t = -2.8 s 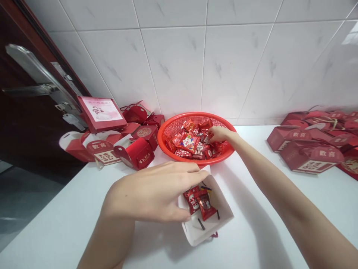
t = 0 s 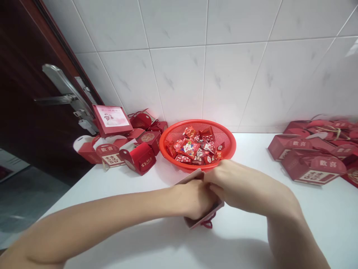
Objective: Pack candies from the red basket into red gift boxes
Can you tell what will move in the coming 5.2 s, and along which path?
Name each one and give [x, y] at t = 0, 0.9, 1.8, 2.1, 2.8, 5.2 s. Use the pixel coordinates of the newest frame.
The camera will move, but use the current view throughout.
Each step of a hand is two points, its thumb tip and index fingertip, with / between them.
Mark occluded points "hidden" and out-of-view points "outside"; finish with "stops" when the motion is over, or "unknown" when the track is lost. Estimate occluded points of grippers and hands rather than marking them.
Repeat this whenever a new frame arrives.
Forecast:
open red gift box with cord handles: [202, 205] [208, 199] [214, 202] [215, 201] [207, 213] [216, 222]
yellow wrapped candy: hidden hidden [211, 187] [211, 186] [205, 186] [207, 211]
right hand: [220, 185]/[223, 197] [228, 178]/[231, 186] [226, 180]/[221, 188] [232, 182]/[223, 190] [225, 187]/[207, 187] [222, 212]/[223, 220]

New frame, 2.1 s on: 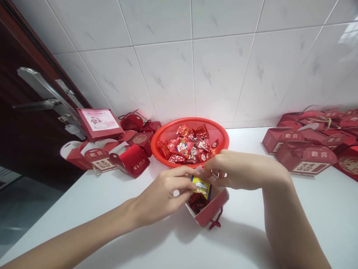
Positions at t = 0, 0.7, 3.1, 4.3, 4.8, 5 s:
open red gift box with cord handles: [206, 202] [199, 214] [208, 223] [195, 208] [193, 206] [194, 205]
yellow wrapped candy: [201, 187] [194, 187] [198, 213] [189, 209] stops
left hand: [193, 188]/[201, 195] [182, 188]/[191, 189] unknown
right hand: [223, 181]/[215, 190] [217, 186]/[199, 187] [213, 213]/[215, 221] [206, 214]/[207, 223] [203, 209]/[205, 224] [199, 208]/[202, 224]

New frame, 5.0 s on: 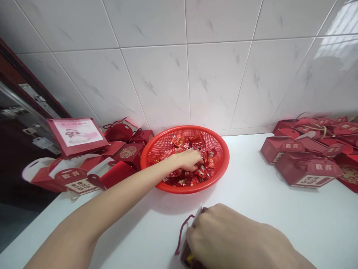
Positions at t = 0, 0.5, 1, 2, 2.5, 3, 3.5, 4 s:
left hand: [194, 166]/[198, 168] [194, 166]/[203, 168] [197, 168]/[199, 167] [198, 159]/[201, 154] [196, 176]/[201, 174] [206, 157]/[208, 149] [204, 156]/[208, 146] [200, 153]/[202, 145]
right hand: [202, 252]/outside [203, 256]/outside [206, 256]/outside [206, 256]/[207, 268] [198, 255]/outside [194, 254]/[206, 267] [195, 251]/[205, 265] [195, 252]/[204, 264]

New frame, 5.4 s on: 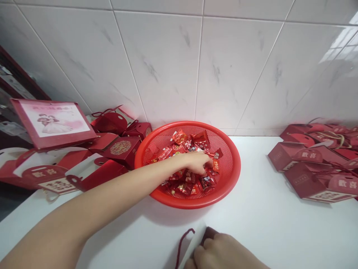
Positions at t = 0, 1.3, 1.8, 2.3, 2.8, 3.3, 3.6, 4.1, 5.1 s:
open red gift box with cord handles: [197, 254] [193, 257] [191, 256] [191, 258] stops
left hand: [201, 173]/[213, 171] [188, 161]/[186, 158] [202, 162]/[206, 161] [190, 159]/[200, 161] [186, 177]/[186, 171] [172, 143]/[178, 148] [165, 148]/[168, 153] [178, 166]/[173, 165] [181, 187]/[188, 157]
right hand: [193, 258]/outside [194, 267]/outside outside [189, 267]/outside [190, 266]/outside outside [189, 268]/outside outside outside

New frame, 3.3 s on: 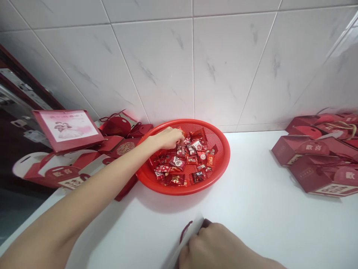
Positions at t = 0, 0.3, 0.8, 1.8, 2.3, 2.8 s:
left hand: [173, 142]/[179, 146] [166, 147]/[170, 152] [179, 164]/[174, 163] [182, 183]/[189, 155] [192, 148]/[194, 142] [192, 149]/[192, 147]

